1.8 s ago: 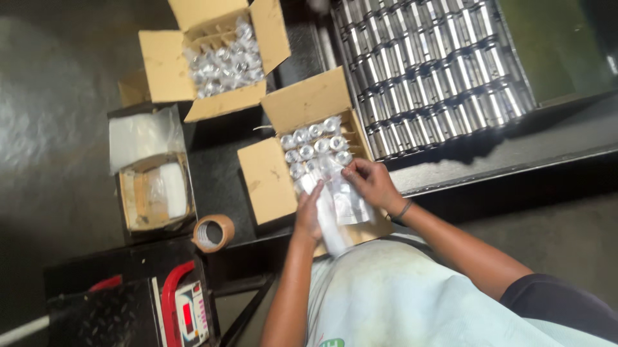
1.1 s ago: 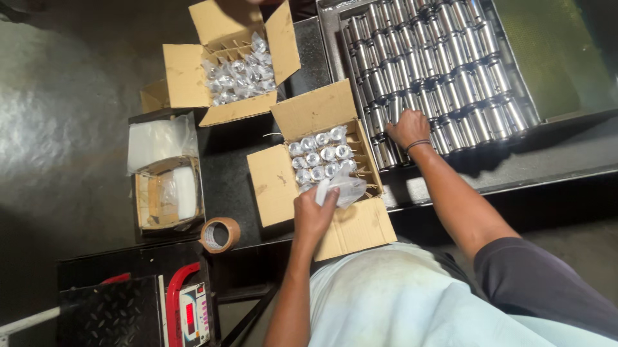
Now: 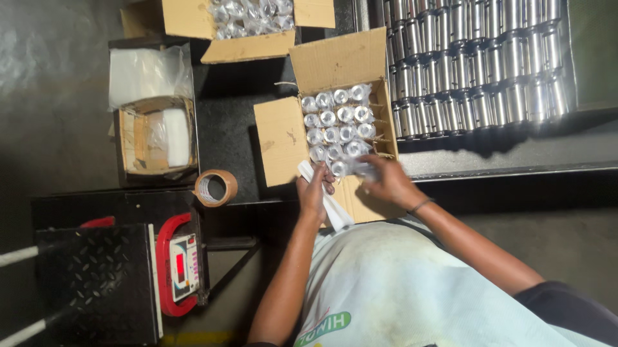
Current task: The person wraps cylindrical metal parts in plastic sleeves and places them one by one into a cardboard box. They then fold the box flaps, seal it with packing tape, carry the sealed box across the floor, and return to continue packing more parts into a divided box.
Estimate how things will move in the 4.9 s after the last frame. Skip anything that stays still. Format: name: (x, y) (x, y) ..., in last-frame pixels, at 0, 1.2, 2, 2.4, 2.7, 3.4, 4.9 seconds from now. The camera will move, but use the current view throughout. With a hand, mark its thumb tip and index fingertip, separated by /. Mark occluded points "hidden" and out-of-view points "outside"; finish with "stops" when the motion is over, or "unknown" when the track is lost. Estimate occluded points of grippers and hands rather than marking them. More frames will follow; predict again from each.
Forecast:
stack of plastic sleeves: (326, 200) (330, 163) (340, 186) (329, 198) (320, 201) (338, 188) (324, 156)
clear plastic sleeve: hidden (350, 151) (360, 167) (353, 159) (352, 159) hidden hidden
steel cylinder: hidden (430, 78) (363, 165) (359, 162) (358, 160) hidden hidden
left hand: (323, 164)/(324, 170) (342, 162)/(334, 164) (338, 150)/(343, 155) (325, 161)/(329, 169) (316, 164)/(319, 168) (331, 162)/(337, 155) (338, 148)/(331, 154)
right hand: (365, 182)/(365, 153) (418, 94)/(440, 84) (371, 162)/(358, 160) (364, 171)/(364, 156) (360, 177)/(365, 161) (354, 171)/(361, 162) (410, 101)/(405, 117)

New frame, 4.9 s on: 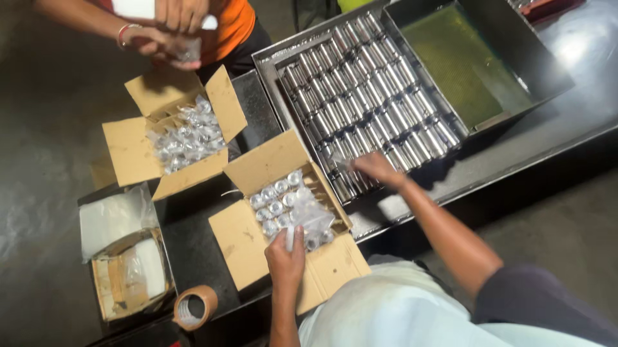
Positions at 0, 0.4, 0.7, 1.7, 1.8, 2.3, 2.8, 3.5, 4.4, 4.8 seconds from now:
stack of plastic sleeves: (290, 239) (312, 258) (306, 271) (304, 265) (305, 251) (315, 249) (324, 221) (314, 254) (309, 231) (317, 231)
clear plastic sleeve: (312, 218) (317, 224) (329, 234) (342, 212) (346, 201) (349, 224) (333, 225) (341, 226) stops
steel cylinder: (344, 163) (323, 223) (333, 233) (349, 206) (357, 192) (352, 218) (347, 221) (341, 226) stops
steel cylinder: hidden hidden hidden hidden hidden hidden hidden hidden (411, 147) (434, 136)
left hand: (299, 227)/(296, 234) (304, 227)/(308, 228) (294, 235)/(302, 242) (308, 238)/(311, 242) (315, 241)/(315, 246) (334, 226)/(329, 218) (335, 230)/(327, 221) (304, 234)/(306, 224) (317, 223)/(311, 225) (326, 226)/(320, 227)
right hand: (351, 163)/(354, 176) (330, 228)/(328, 215) (348, 243)/(339, 229) (349, 213)/(349, 206) (357, 188)/(357, 187) (348, 215)/(348, 215) (338, 227)/(336, 217) (314, 240)/(317, 230) (400, 164)/(414, 151) (426, 148)/(445, 146)

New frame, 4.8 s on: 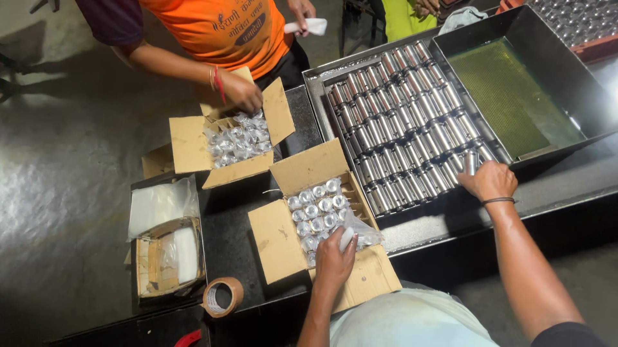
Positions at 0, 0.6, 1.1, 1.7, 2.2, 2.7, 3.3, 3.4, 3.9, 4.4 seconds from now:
stack of plastic sleeves: (346, 239) (354, 264) (345, 273) (328, 282) (331, 287) (338, 269) (316, 258) (318, 245) (341, 242) (335, 273)
clear plastic sleeve: (362, 230) (366, 243) (366, 241) (350, 231) hidden hidden hidden hidden hidden hidden
steel cylinder: (471, 163) (370, 236) (369, 235) (354, 232) hidden hidden hidden hidden hidden hidden
clear plastic sleeve: hidden hidden hidden hidden hidden hidden (344, 240) (342, 240) (361, 233) (374, 274)
steel cylinder: hidden hidden hidden hidden hidden hidden hidden hidden (419, 185) (379, 277)
left hand: (356, 235)/(349, 236) (363, 239)/(367, 239) (354, 247)/(357, 250) (314, 247)/(318, 254) (327, 265)/(327, 257) (323, 254)/(324, 243) (338, 246)/(334, 245) (328, 245)/(322, 248) (353, 234)/(344, 242) (341, 242)/(346, 253)
right hand: (462, 174)/(482, 175) (370, 226)/(364, 217) (365, 237)/(356, 228) (351, 240)/(353, 228) (317, 221)/(324, 206) (334, 252)/(336, 248) (388, 229)/(395, 197) (427, 193)/(443, 175) (428, 193)/(426, 200) (367, 258)/(361, 264)

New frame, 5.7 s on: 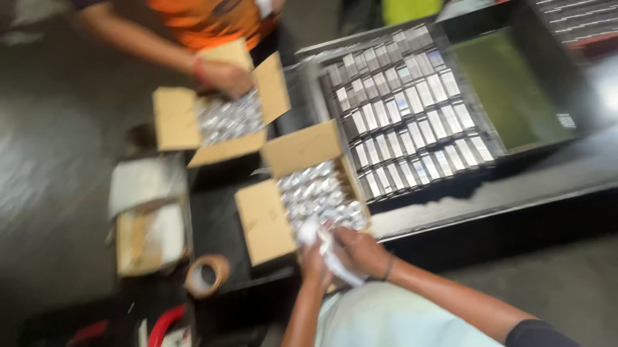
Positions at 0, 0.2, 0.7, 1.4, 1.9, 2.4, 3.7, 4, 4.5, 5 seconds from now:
stack of plastic sleeves: (330, 253) (334, 254) (329, 223) (342, 227) (336, 221) (326, 259) (325, 250) (335, 228) (338, 224) (346, 237)
clear plastic sleeve: hidden (362, 224) (348, 219) (364, 213) (355, 206) (345, 207) hidden hidden hidden hidden
steel cylinder: hidden hidden hidden (426, 169) (376, 219) (357, 208) hidden hidden hidden hidden
clear plastic sleeve: hidden hidden hidden hidden hidden hidden (362, 238) (362, 228) (354, 221) (332, 220)
steel cylinder: hidden hidden hidden hidden hidden hidden hidden hidden (440, 159) (356, 225)
left hand: (318, 233)/(321, 224) (336, 220)/(337, 218) (339, 226)/(332, 229) (354, 221)/(345, 227) (344, 213)/(343, 215) (317, 219)/(324, 228) (339, 220)/(340, 220) (343, 229)/(344, 231) (347, 218)/(338, 226) (353, 234)/(357, 233)
right hand: (337, 241)/(336, 226) (355, 212)/(358, 215) (400, 202)/(409, 176) (419, 183)/(437, 173) (391, 217)/(384, 216) (357, 220)/(356, 206) (361, 222)/(367, 213) (367, 221)/(365, 195) (444, 164)/(448, 178) (368, 234)/(356, 215)

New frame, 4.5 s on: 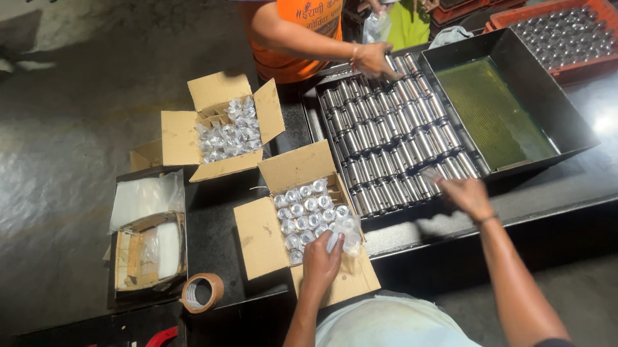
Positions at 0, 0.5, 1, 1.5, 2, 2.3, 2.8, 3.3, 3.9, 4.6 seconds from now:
stack of plastic sleeves: (333, 241) (341, 254) (324, 285) (320, 294) (331, 286) (338, 269) (355, 267) (340, 234) (343, 231) (315, 310)
clear plastic sleeve: (350, 237) (328, 237) (341, 200) (338, 185) (339, 185) hidden hidden hidden hidden hidden
steel cylinder: (434, 177) (352, 242) (346, 200) (339, 185) (340, 186) hidden hidden hidden hidden hidden
clear plastic sleeve: hidden hidden hidden hidden hidden hidden (362, 237) (357, 225) (359, 216) (362, 280)
steel cylinder: hidden hidden hidden hidden hidden (460, 169) (460, 169) (464, 167) (379, 235) (372, 278)
left hand: (342, 234)/(334, 243) (349, 251)/(352, 250) (309, 246)/(315, 254) (308, 256)/(313, 265) (333, 265)/(339, 262) (322, 247)/(324, 235) (367, 233)/(365, 236) (349, 226)/(340, 238) (347, 232)/(348, 239) (319, 291)/(315, 304)
right hand: (437, 182)/(442, 197) (364, 250)/(352, 232) (347, 211)/(346, 196) (335, 184)/(338, 182) (338, 205)/(338, 195) (335, 252)/(338, 246) (365, 233)/(358, 217) (453, 182)/(478, 168) (401, 224)/(395, 236) (380, 282)/(364, 264)

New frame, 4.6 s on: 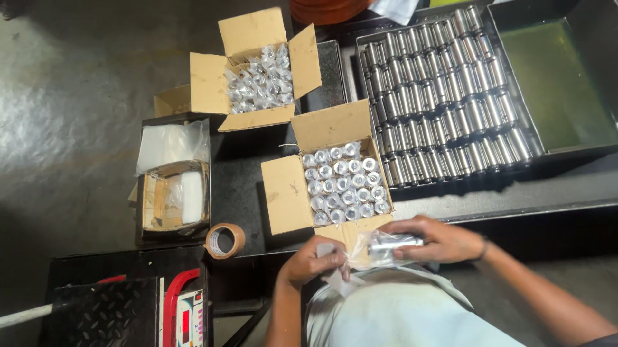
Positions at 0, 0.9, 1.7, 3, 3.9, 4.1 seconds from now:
stack of plastic sleeves: (333, 270) (342, 209) (356, 226) (351, 220) (320, 194) (320, 183)
clear plastic sleeve: (382, 248) (366, 148) stops
steel cylinder: (396, 248) (366, 148) stops
clear plastic sleeve: hidden (367, 228) (406, 214) (382, 212) hidden hidden
left hand: (339, 253)/(334, 265) (354, 216)/(353, 201) (373, 197)/(373, 197) (356, 189)/(359, 195) (329, 184)/(313, 179) (329, 179)/(313, 178)
right hand: (402, 252)/(387, 233) (366, 209)/(367, 208) (408, 202)/(404, 209) (382, 202)/(375, 201) (319, 120)/(317, 113) (340, 188)/(339, 180)

